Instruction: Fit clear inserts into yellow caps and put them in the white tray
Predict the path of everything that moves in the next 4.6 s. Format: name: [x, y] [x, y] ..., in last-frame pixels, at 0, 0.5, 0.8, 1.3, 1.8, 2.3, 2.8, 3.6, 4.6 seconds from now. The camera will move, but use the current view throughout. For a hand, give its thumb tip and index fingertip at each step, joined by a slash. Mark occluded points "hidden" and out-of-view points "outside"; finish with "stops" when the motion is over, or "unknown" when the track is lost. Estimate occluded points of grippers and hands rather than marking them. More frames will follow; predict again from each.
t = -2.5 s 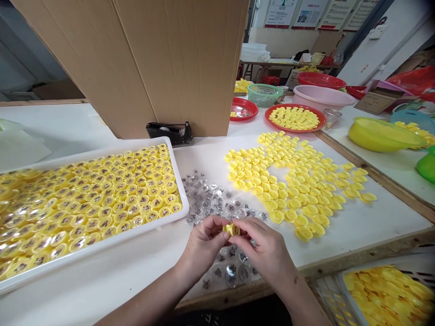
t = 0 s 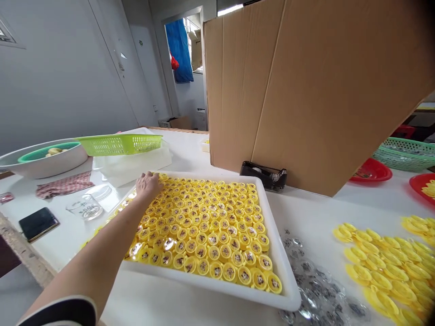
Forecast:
yellow cap: hidden hidden hidden hidden [378, 304] outside outside outside outside

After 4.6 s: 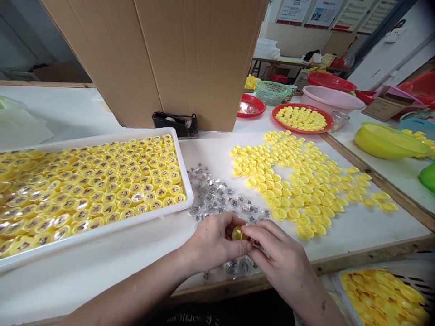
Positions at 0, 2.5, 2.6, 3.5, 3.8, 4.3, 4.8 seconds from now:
yellow cap: hidden hidden hidden [254, 183] [255, 205] [241, 225] [242, 238]
clear printed insert: hidden hidden hidden hidden [274, 220] [247, 220] [244, 240]
right hand: [252, 239]/[240, 234] [261, 208]/[255, 208] [254, 206]/[249, 205] [275, 219]/[266, 218] [281, 219]/[268, 222] [252, 229]/[243, 214] [247, 246]/[241, 234]

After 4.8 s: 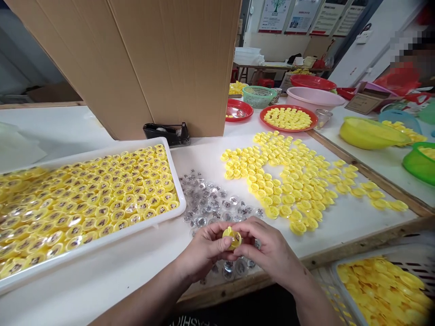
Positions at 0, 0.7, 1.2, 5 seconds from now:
left hand: [234, 240]/[239, 231] [232, 235]/[232, 226] [232, 233]/[230, 227] unknown
right hand: [237, 245]/[231, 234] [240, 240]/[233, 228] [237, 241]/[234, 234] [253, 211]/[245, 208]

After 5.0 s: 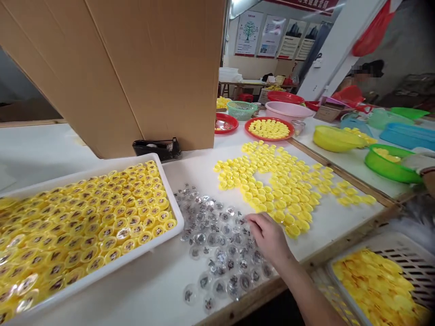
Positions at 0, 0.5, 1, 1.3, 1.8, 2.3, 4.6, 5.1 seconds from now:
yellow cap: hidden hidden [223, 186] [226, 211] [228, 241] [224, 248] outside hidden
clear printed insert: hidden hidden hidden [241, 223] [236, 239] [226, 246] hidden hidden
right hand: [250, 221]/[242, 219] [239, 223]/[233, 225] [241, 231]/[238, 232] [242, 230]/[240, 222] [238, 247]/[234, 234] [234, 251]/[222, 239] unknown

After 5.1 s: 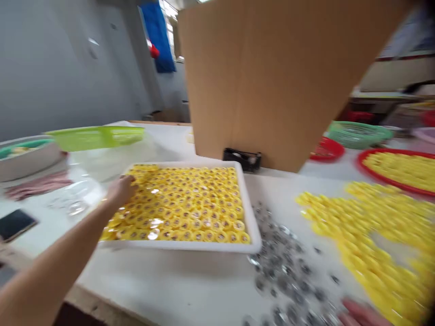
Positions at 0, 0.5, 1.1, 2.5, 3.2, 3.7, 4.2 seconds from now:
yellow cap: hidden hidden [324, 230] [305, 308] [316, 309] [313, 311] [314, 313]
clear printed insert: hidden hidden [369, 295] [313, 310] [320, 311] [316, 313] [321, 319]
left hand: [139, 182]/[134, 182] [267, 229]/[266, 221] [324, 237]/[323, 227] outside/[324, 324] outside/[326, 305] [314, 310]/[316, 302] [311, 312]/[316, 308]

